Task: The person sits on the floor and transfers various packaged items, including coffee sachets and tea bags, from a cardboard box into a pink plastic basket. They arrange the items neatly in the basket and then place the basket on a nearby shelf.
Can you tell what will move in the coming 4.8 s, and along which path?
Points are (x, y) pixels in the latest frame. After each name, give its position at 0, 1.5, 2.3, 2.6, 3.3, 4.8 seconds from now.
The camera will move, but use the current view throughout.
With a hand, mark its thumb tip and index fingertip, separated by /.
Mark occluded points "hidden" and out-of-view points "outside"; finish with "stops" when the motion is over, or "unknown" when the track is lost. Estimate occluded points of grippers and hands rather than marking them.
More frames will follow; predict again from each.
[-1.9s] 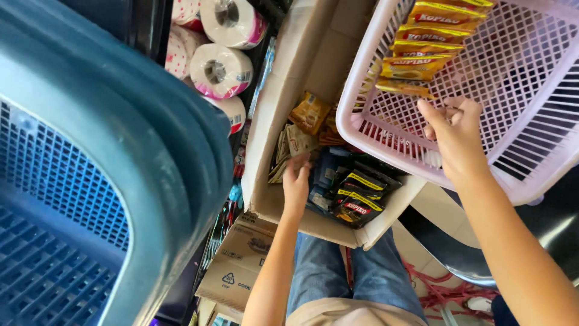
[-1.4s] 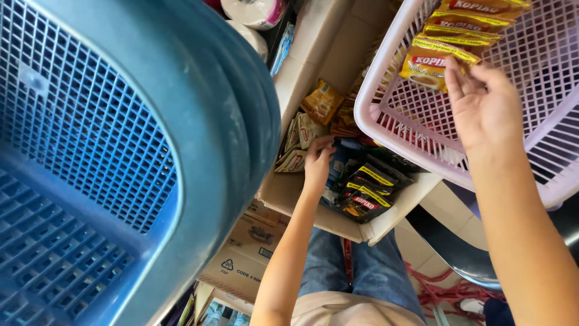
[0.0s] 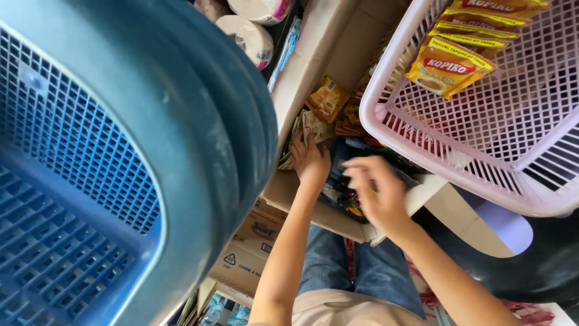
yellow-brown Kopiko sachet: (327, 99) (425, 133) (443, 71) stops
cream Kopiko Blanca sachet: (316, 126) (316, 126) (316, 126) (315, 121) (337, 129) (452, 87)
left hand: (324, 148)/(312, 134) (300, 153)/(281, 146) (304, 169)/(295, 156) (302, 168)/(299, 167) (309, 166)/(308, 147) (408, 94)/(436, 103)
right hand: (357, 171)/(350, 165) (474, 148)/(478, 140) (337, 169)/(335, 156) (317, 133)/(317, 108) (345, 150)/(344, 145) (462, 107)/(457, 97)

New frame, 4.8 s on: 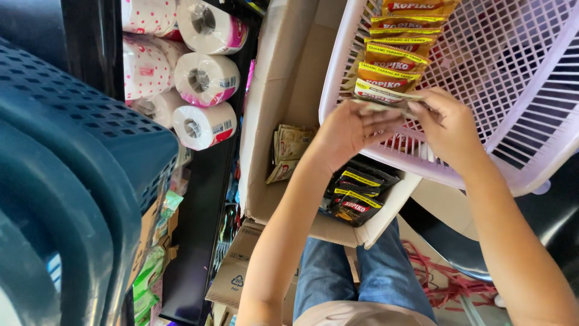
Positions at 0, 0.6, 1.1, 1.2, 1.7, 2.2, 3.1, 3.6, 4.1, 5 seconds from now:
pink plastic basket: (461, 68) (461, 68) (461, 68) (461, 68) (464, 71) (468, 70) (455, 80) stops
cream Kopiko Blanca sachet: (387, 94) (385, 97) (390, 92) (402, 93) (412, 90) (391, 76) stops
cream Kopiko Blanca sachet: (380, 108) (338, 113) (389, 114) (387, 107) (375, 98) (384, 97) (369, 93) stops
cream Kopiko Blanca sachet: hidden hidden hidden hidden hidden (285, 169) (290, 171) (292, 172) (302, 189) (367, 188)
cream Kopiko Blanca sachet: hidden hidden hidden hidden hidden hidden hidden hidden (302, 196) (333, 182)
left hand: (360, 103)/(388, 107) (347, 157)/(340, 146) (380, 134)/(401, 115) (386, 112)/(405, 97) (343, 104)/(327, 93) (360, 101)/(333, 103) (298, 112)/(283, 99) (279, 178)/(269, 168) (292, 185)/(292, 182) (334, 182)/(347, 181)
right hand: (411, 108)/(404, 98) (413, 106)/(413, 100) (415, 104)/(418, 98) (415, 104)/(418, 98) (391, 121)/(409, 112) (398, 121)/(416, 108) (427, 115)/(432, 105) (306, 204)/(305, 195) (316, 197)/(311, 187) (389, 183)/(381, 181)

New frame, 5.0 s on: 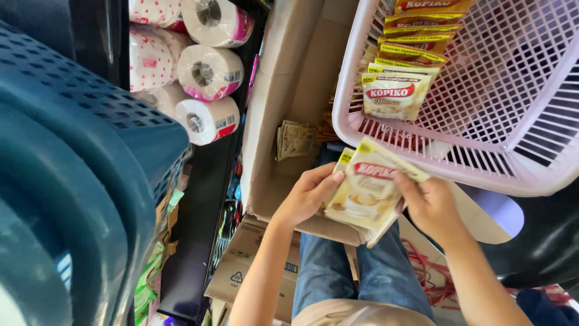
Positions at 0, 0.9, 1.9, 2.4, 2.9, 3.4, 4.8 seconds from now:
pink plastic basket: (470, 72) (470, 72) (479, 69) (483, 66) (488, 65) (475, 77) (475, 77)
cream Kopiko Blanca sachet: (375, 184) (409, 93) (411, 93) (413, 100) (407, 88) stops
cream Kopiko Blanca sachet: (340, 177) (397, 115) (396, 112) (396, 113) (398, 113) (392, 105) (397, 107)
left hand: (342, 177)/(354, 176) (378, 111)/(378, 100) (351, 123)/(338, 113) (355, 123)/(343, 115) (362, 109)/(351, 63) (358, 98)/(358, 58) (345, 195)/(342, 179)
right hand: (397, 179)/(388, 177) (434, 106)/(429, 94) (397, 153)/(400, 139) (374, 130)/(377, 125) (403, 139)/(424, 131) (401, 113)/(431, 89) (373, 208)/(379, 189)

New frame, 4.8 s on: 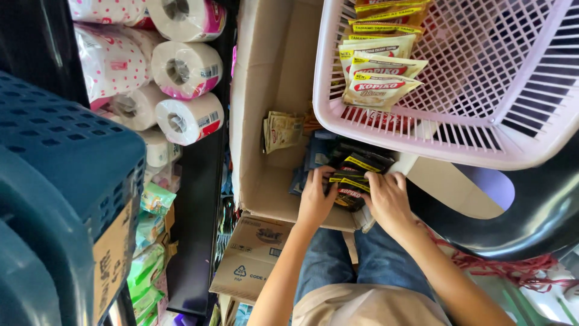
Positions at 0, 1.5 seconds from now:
left hand: (335, 185)/(330, 169) (320, 199)/(320, 187)
right hand: (364, 195)/(368, 176) (377, 182)/(377, 163)

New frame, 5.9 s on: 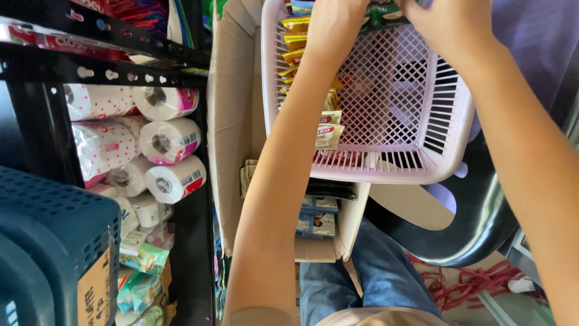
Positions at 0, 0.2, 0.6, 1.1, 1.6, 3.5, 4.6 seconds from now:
dark green Double Cups packet: (330, 190) (330, 190) (330, 190) (330, 190) (324, 205) (389, 17) (379, 40)

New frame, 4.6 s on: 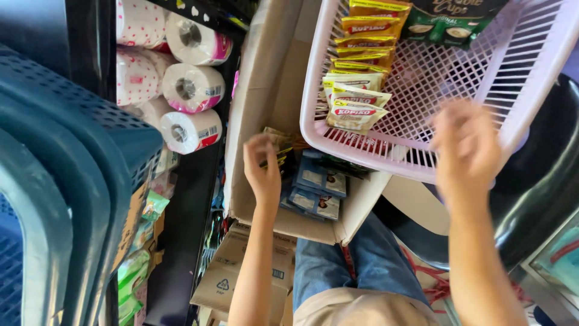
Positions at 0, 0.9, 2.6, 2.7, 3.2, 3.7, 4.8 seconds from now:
dark green Double Cups packet: (348, 167) (337, 168) (450, 38) (456, 33) (442, 28) (432, 28) (432, 28)
left hand: (274, 145)/(272, 137) (317, 169)/(318, 154) (413, 26)/(429, 5) (417, 21)/outside (399, 46)/(405, 20) (257, 169)/(250, 159) (274, 137)/(269, 127)
right hand: (434, 119)/(438, 111) (343, 192)/(339, 181) unknown

